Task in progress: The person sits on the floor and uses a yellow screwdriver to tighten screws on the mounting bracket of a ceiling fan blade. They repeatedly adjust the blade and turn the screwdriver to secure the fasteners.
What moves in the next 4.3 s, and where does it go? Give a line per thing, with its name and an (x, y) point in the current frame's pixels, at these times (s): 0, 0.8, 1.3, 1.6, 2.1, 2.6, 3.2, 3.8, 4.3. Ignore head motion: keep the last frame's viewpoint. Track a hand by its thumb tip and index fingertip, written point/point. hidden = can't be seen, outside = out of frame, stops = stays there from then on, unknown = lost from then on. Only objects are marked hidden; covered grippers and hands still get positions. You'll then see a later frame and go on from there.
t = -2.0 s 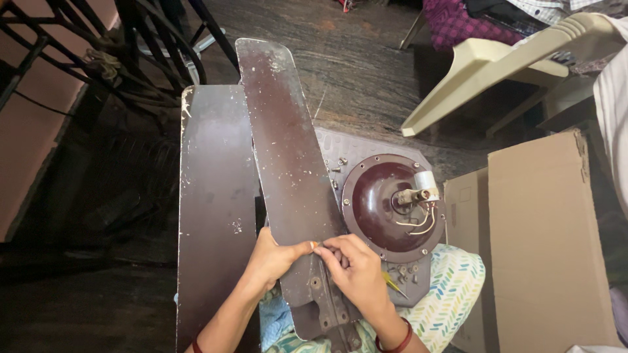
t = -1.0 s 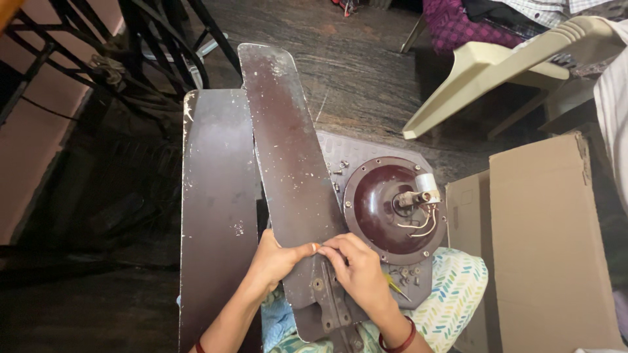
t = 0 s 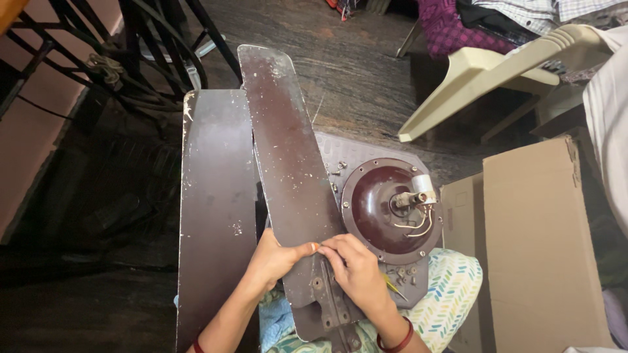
yellow screwdriver: (389, 282) (389, 282) (389, 282) (389, 282) (389, 282) (389, 282) (389, 282) (389, 282) (382, 269)
right hand: (325, 250)/(325, 243) (326, 250)/(326, 245) (324, 253)/(330, 243) (328, 249)/(325, 240) (324, 249)/(325, 242) (325, 250)/(328, 242) (325, 249)/(329, 246) (323, 246)/(326, 240) (383, 278)/(391, 265)

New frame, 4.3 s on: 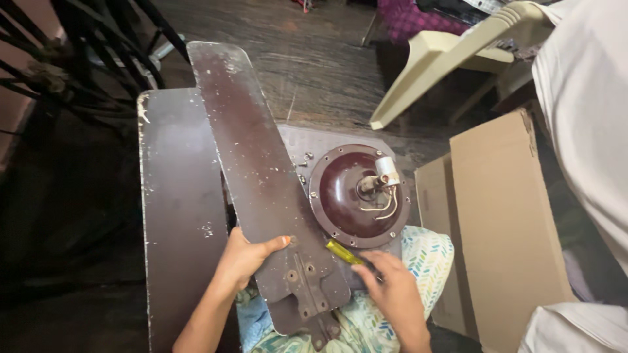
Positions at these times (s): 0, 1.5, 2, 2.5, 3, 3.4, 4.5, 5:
yellow screwdriver: (353, 260) (326, 284) (302, 288) (300, 288) (307, 289) (328, 270) (314, 283) (324, 275)
right hand: (358, 268)/(364, 255) (318, 282)/(330, 279) (296, 291)/(299, 280) (291, 289)/(295, 281) (300, 284)/(307, 274) (324, 266)/(320, 260) (307, 280)/(312, 273) (323, 267)/(320, 264)

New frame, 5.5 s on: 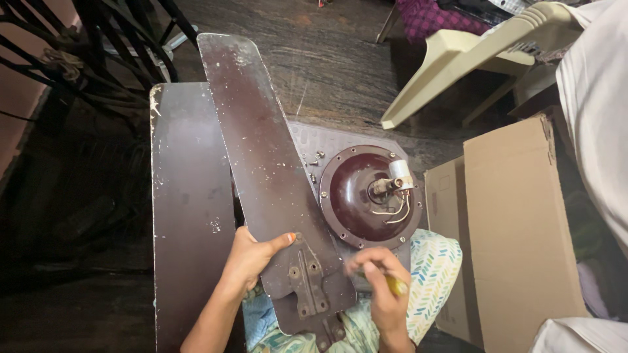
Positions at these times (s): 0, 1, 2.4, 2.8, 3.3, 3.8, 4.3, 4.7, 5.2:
brown fan blade with mounting bracket: (265, 172) (265, 170) (267, 171) (261, 174) (279, 131) (321, 152) (300, 138) (278, 147) (280, 184)
yellow screwdriver: (381, 276) (311, 244) (312, 251) (356, 261) (372, 254) (394, 264) (338, 303) (279, 314) (303, 291)
left hand: (292, 238)/(289, 230) (292, 241)/(288, 233) (293, 235)/(288, 228) (289, 244)/(284, 235) (310, 255)/(300, 223) (304, 243)/(260, 205) (326, 270)/(318, 226) (290, 268)/(297, 247) (269, 262)/(279, 238)
right hand: (366, 258)/(356, 253) (310, 243)/(304, 231) (312, 248)/(302, 233) (338, 247)/(340, 241) (350, 280)/(339, 246) (364, 284)/(358, 251) (335, 305)/(334, 258) (290, 311)/(295, 263) (283, 294)/(288, 257)

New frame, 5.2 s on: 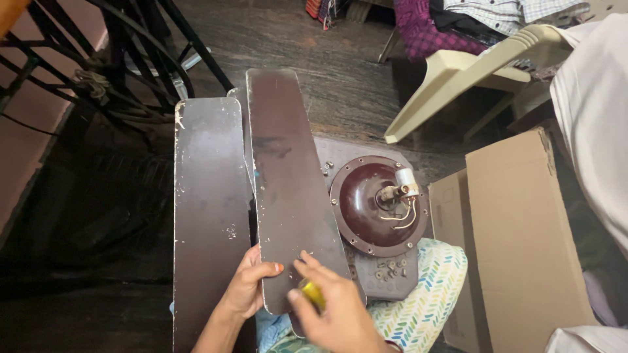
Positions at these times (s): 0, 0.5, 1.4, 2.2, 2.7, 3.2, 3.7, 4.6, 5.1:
yellow screwdriver: (313, 293) (368, 271) (340, 259) (323, 239) (318, 245) (319, 239) (324, 241) stops
left hand: (279, 266)/(288, 243) (282, 267)/(288, 240) (292, 267)/(287, 243) (292, 267)/(288, 242) (291, 266)/(287, 242) (292, 265)/(288, 243) (292, 262)/(287, 239) (292, 262)/(284, 236) (292, 264)/(283, 231)
right hand: (294, 297)/(298, 261) (376, 243)/(356, 253) (328, 261)/(328, 254) (317, 242)/(337, 210) (311, 245)/(335, 222) (317, 242)/(334, 211) (315, 242)/(346, 222) (321, 245)/(345, 220) (322, 237)/(352, 219)

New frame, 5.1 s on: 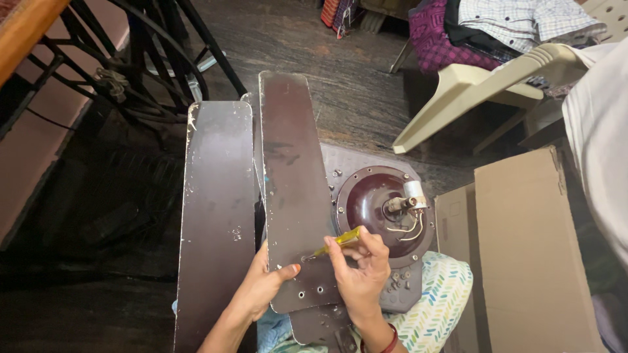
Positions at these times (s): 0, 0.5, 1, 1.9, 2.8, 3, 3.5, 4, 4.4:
left hand: (298, 268)/(290, 235) (296, 268)/(288, 233) (293, 267)/(300, 257) stops
right hand: (330, 243)/(361, 225) (331, 250)/(351, 227) (326, 248)/(357, 225) (328, 246)/(355, 231) (325, 247)/(352, 224) stops

